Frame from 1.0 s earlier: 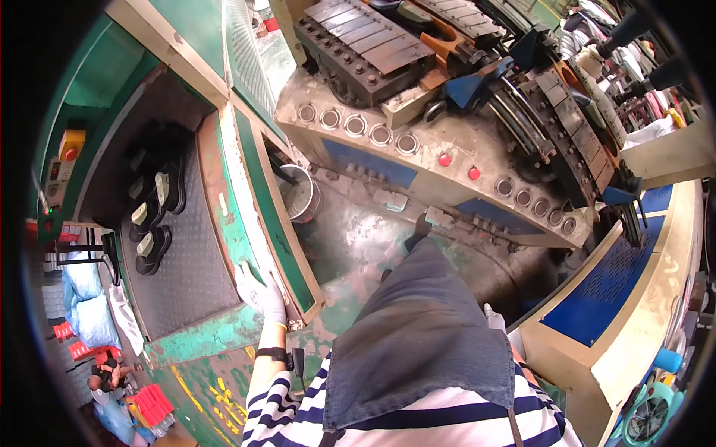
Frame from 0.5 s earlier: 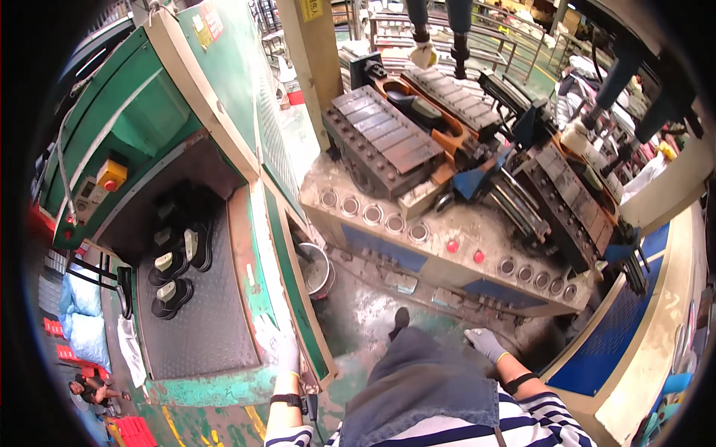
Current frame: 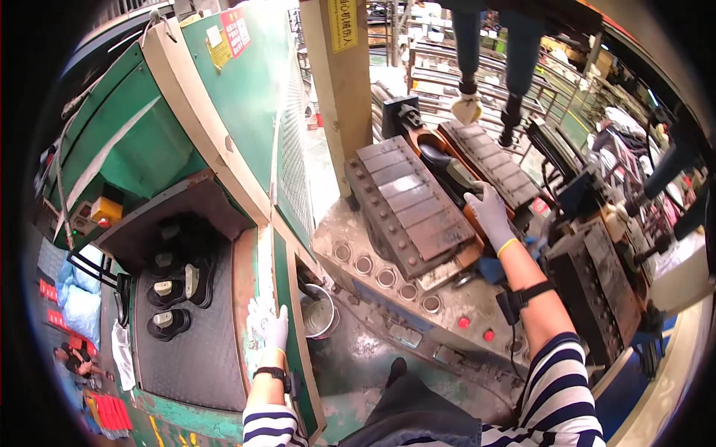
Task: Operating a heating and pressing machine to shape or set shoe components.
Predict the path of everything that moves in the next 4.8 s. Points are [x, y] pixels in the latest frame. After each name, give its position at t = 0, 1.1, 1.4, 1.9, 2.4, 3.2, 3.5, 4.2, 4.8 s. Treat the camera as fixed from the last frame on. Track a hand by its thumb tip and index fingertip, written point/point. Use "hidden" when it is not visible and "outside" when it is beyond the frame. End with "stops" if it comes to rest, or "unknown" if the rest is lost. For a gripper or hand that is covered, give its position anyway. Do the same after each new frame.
black leather shoe on a last: [451, 171] [449, 156] [418, 188] [200, 357] [176, 350] stops
left hand: [284, 309]/[256, 299] [288, 319]/[259, 302] [276, 306]/[273, 300] [177, 359]/[185, 344] [167, 343]/[180, 342] outside outside outside outside
right hand: [467, 196]/[476, 184] [459, 166]/[480, 154] [425, 223]/[440, 198] [265, 403]/[252, 379] outside outside outside outside outside

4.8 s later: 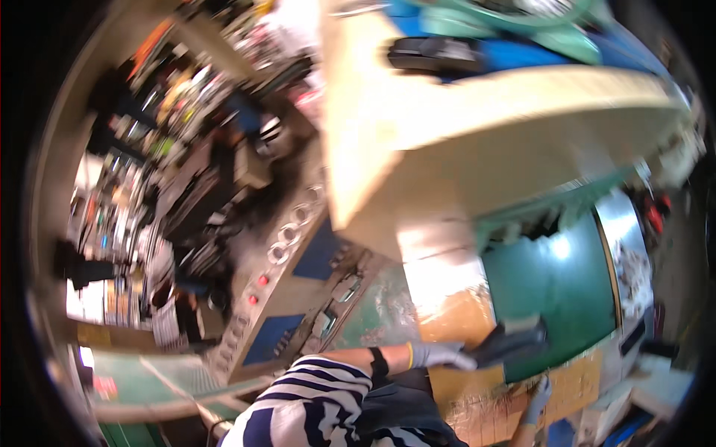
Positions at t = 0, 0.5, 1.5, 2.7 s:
black leather shoe on a last: [506, 342] [328, 382] [152, 298] [164, 300]
left hand: [471, 366]/[471, 360] [300, 404]/[307, 379] [246, 435]/[241, 440] unknown
right hand: [537, 377]/[544, 373] [365, 365]/[359, 356] [149, 292]/[153, 283] [174, 297]/[168, 284]

